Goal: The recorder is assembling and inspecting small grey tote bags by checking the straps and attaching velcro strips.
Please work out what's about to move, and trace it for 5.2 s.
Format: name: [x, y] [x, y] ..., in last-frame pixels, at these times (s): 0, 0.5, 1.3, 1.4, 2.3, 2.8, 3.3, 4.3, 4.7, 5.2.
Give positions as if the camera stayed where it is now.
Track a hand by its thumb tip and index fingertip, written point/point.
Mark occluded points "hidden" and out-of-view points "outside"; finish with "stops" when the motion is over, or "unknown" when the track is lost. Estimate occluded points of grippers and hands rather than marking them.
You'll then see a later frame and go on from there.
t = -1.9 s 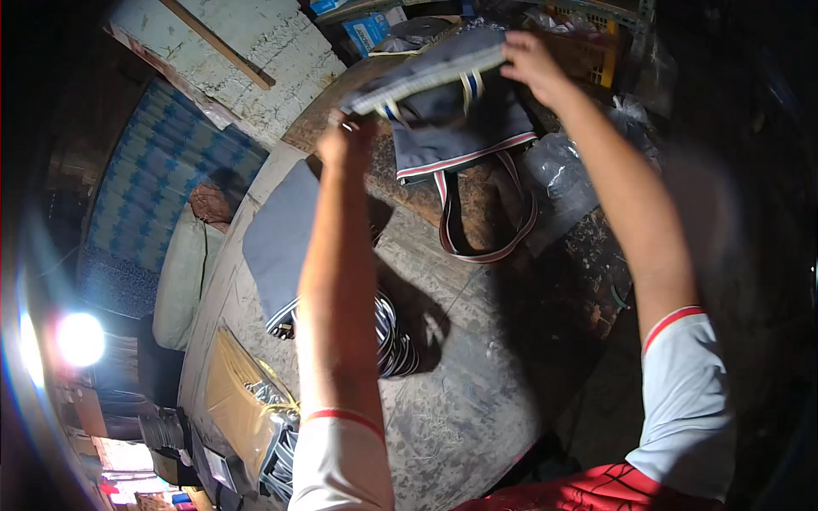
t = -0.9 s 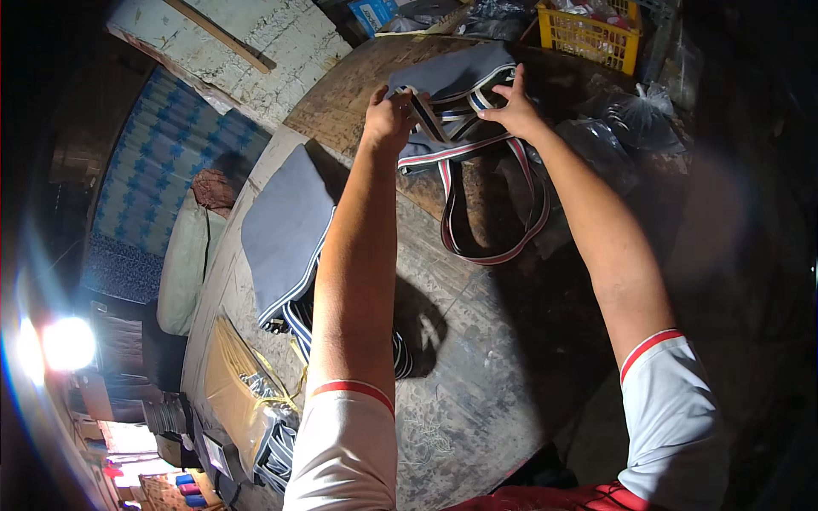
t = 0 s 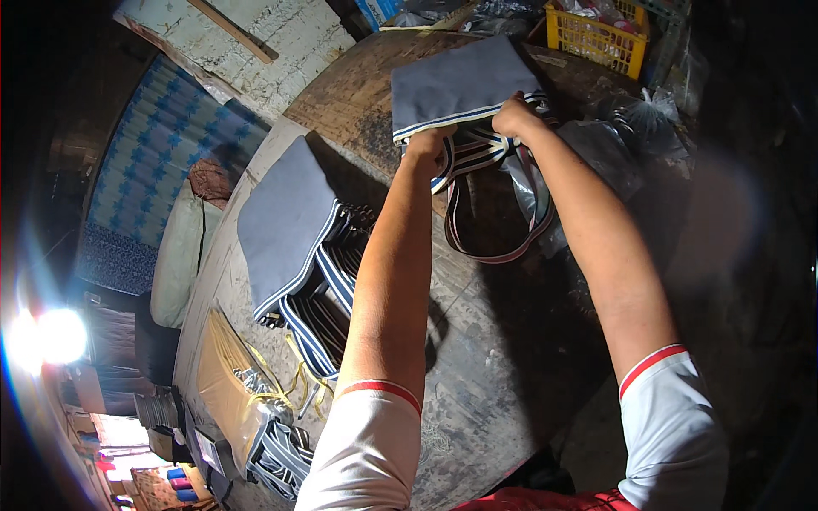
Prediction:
grey tote bag with blue-and-cream striped handles: [463, 87] [436, 77] [438, 89] [447, 92] [442, 86] stops
grey zippered bag with beige piping: hidden hidden hidden hidden [194, 478] [194, 478] [197, 468] outside outside outside
grey zippered bag with beige piping: hidden hidden hidden hidden [217, 503] [217, 503] [218, 496] outside outside outside
left hand: [439, 123]/[438, 130] [414, 101]/[425, 103] [447, 189]/[455, 189] [484, 232]/[481, 228] outside [225, 470]/[209, 468] [217, 460]/[215, 457] outside outside unknown
right hand: [487, 125]/[503, 88] [490, 54]/[484, 59] [504, 170]/[512, 163] [530, 202]/[537, 182] outside outside outside outside outside outside/[294, 502]

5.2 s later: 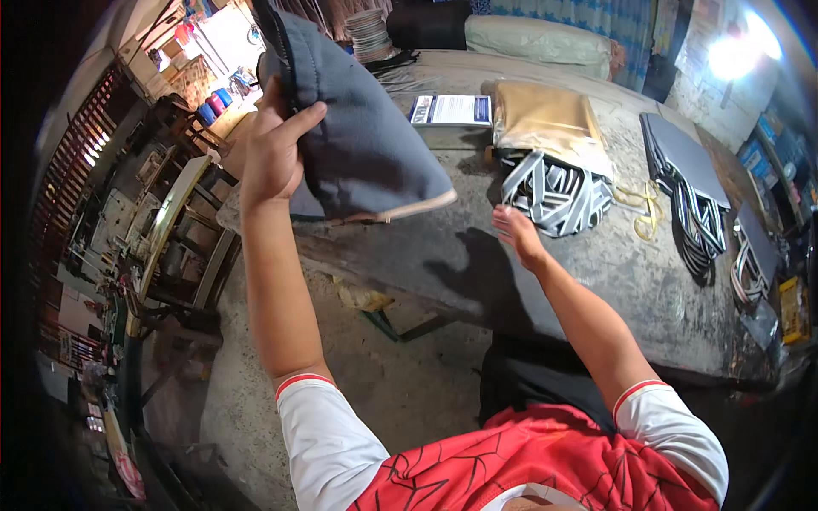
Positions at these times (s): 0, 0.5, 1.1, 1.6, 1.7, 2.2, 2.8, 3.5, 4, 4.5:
grey zippered bag with beige piping: [358, 134] [571, 259] [594, 306] [590, 302] [580, 310] [553, 312] [480, 257] [602, 284] [577, 289] [567, 292]
small thread snips with red tip: hidden hidden hidden hidden hidden hidden [735, 398] [727, 409] [632, 475] [715, 382]
left hand: [318, 103]/[312, 70] [489, 191]/[496, 151] [499, 295]/[491, 273] [480, 327]/[467, 305] [479, 340]/[463, 322] [463, 236]/[437, 229] [394, 134]/[383, 131] [635, 308]/[635, 300] [622, 308]/[621, 298] [617, 305]/[621, 302]
right hand: [507, 213]/[495, 210] [643, 251]/[643, 229] [638, 299]/[646, 285] [631, 281]/[636, 268] [623, 280]/[628, 268] [653, 320]/[658, 307] [734, 394]/[738, 391] [732, 404]/[734, 399] [635, 480]/[635, 477] [707, 391]/[712, 388]

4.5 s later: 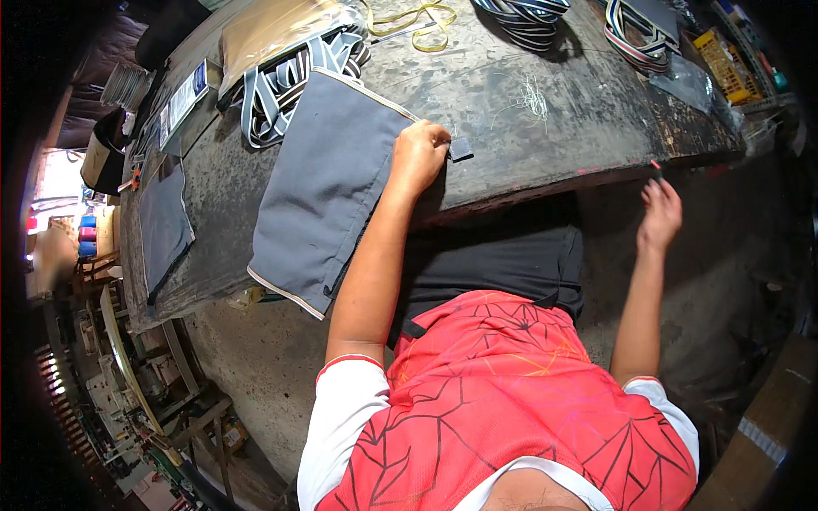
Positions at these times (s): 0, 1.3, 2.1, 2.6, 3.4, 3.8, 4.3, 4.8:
grey zippered bag with beige piping: [326, 189] [331, 183] [329, 181] [334, 181] [328, 170] [327, 179] stops
small thread snips with red tip: [657, 174] [477, 145] [469, 142] [497, 120] [674, 267] [557, 125] [489, 134] [478, 143]
left hand: [445, 144]/[448, 138] [445, 138]/[444, 135] [444, 137]/[443, 136] [459, 161]/[462, 153] [439, 149]/[453, 131] [459, 136]/[452, 128] [461, 146]/[462, 139] [458, 140]/[455, 136]
right hand: [651, 189]/[657, 182] [471, 138]/[475, 140] [467, 140]/[471, 141] [506, 124]/[509, 122] [667, 263]/[669, 265] [569, 140]/[573, 131] [487, 126]/[492, 126] [479, 142]/[487, 144]

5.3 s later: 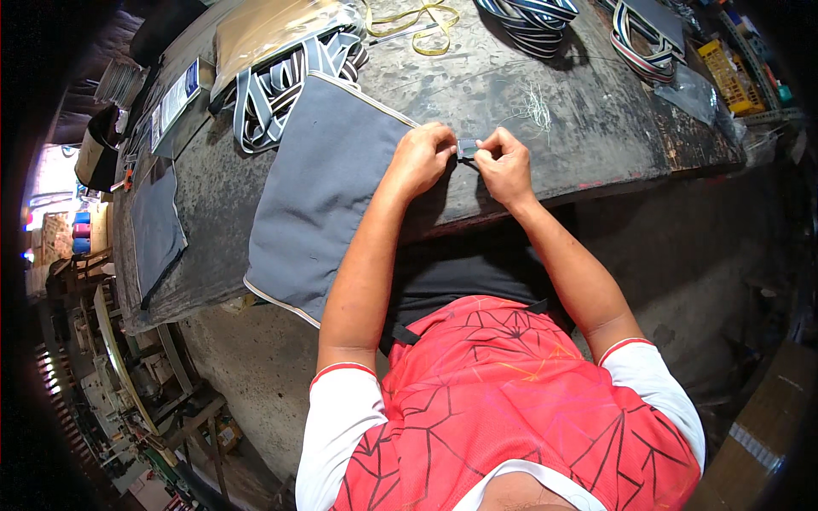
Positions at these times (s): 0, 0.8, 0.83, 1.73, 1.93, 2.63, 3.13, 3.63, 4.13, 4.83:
small thread snips with red tip: [476, 155] [480, 140] [479, 138] [468, 147] [471, 145] [663, 212] [649, 276] [479, 152] [473, 161] [508, 138]
left hand: [453, 152]/[452, 147] [500, 90]/[509, 81] [494, 91]/[502, 80] [451, 138]/[444, 138] [449, 135]/[443, 136] [441, 150]/[454, 131] [450, 178]/[455, 171] [458, 164]/[456, 162] [457, 165]/[453, 161] [470, 191]/[474, 181]
right hand: [480, 149]/[487, 151] [485, 140]/[491, 138] [485, 140]/[491, 139] [475, 144]/[480, 146] [478, 141]/[483, 143] [655, 220]/[658, 226] [636, 274]/[641, 273] [489, 145]/[495, 147] [476, 159]/[481, 162] [524, 138]/[527, 138]

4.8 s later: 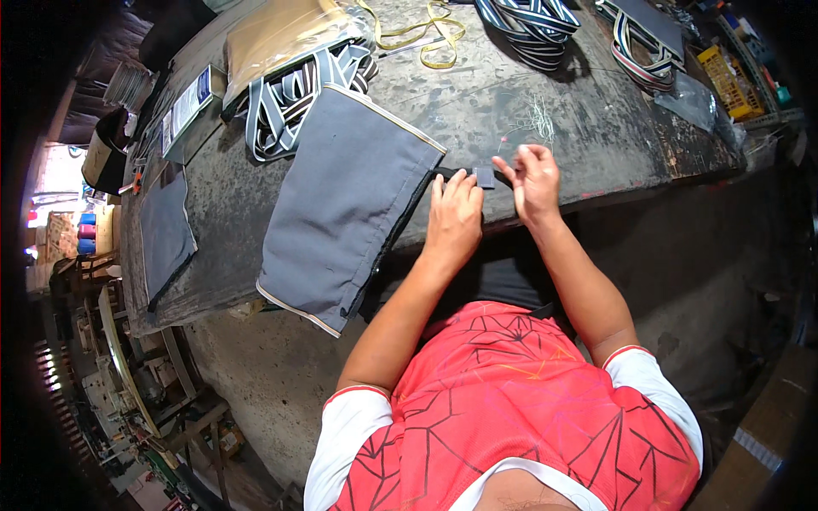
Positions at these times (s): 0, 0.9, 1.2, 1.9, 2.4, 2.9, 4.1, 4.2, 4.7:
small thread snips with red tip: [510, 149] [651, 277] [602, 148] [634, 178] [628, 338] [666, 275] [683, 214] [677, 193] [679, 171]
left hand: [473, 202]/[477, 192] [390, 242]/[369, 210] [368, 280]/[338, 249] [340, 268]/[335, 270] [334, 315]/[324, 301] [355, 275]/[349, 276] [261, 196]/[258, 198] [240, 242]/[235, 241] [291, 384]/[293, 391]
right hand: [525, 149]/[528, 149] [643, 274]/[641, 273] [587, 164]/[582, 162] [641, 173]/[641, 169] [639, 320]/[636, 322] [660, 277]/[659, 278] [687, 221]/[687, 212] [687, 199]/[684, 189] [677, 163]/[674, 163]

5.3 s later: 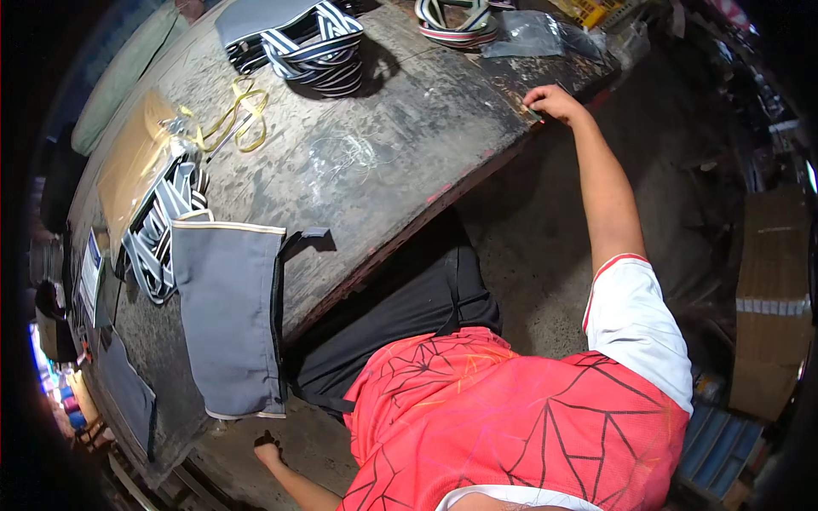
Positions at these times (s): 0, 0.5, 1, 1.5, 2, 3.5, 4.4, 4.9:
grey zippered bag with beige piping: [233, 319] [229, 326] [239, 315] [264, 312] [243, 327] [232, 351] [233, 333] [233, 334]
left hand: [266, 432]/[272, 439] [218, 421]/[227, 406] [282, 405]/[262, 395] [257, 408]/[258, 399] [243, 414]/[245, 408] [232, 423]/[239, 419] [233, 414]/[242, 413] [217, 413]/[227, 408]
right hand: [529, 108]/[522, 105] [425, 130]/[416, 116] [288, 247]/[268, 249] [293, 261]/[286, 259] [242, 413]/[245, 401] [292, 437]/[291, 431] [232, 396]/[232, 393] [216, 397]/[223, 400]

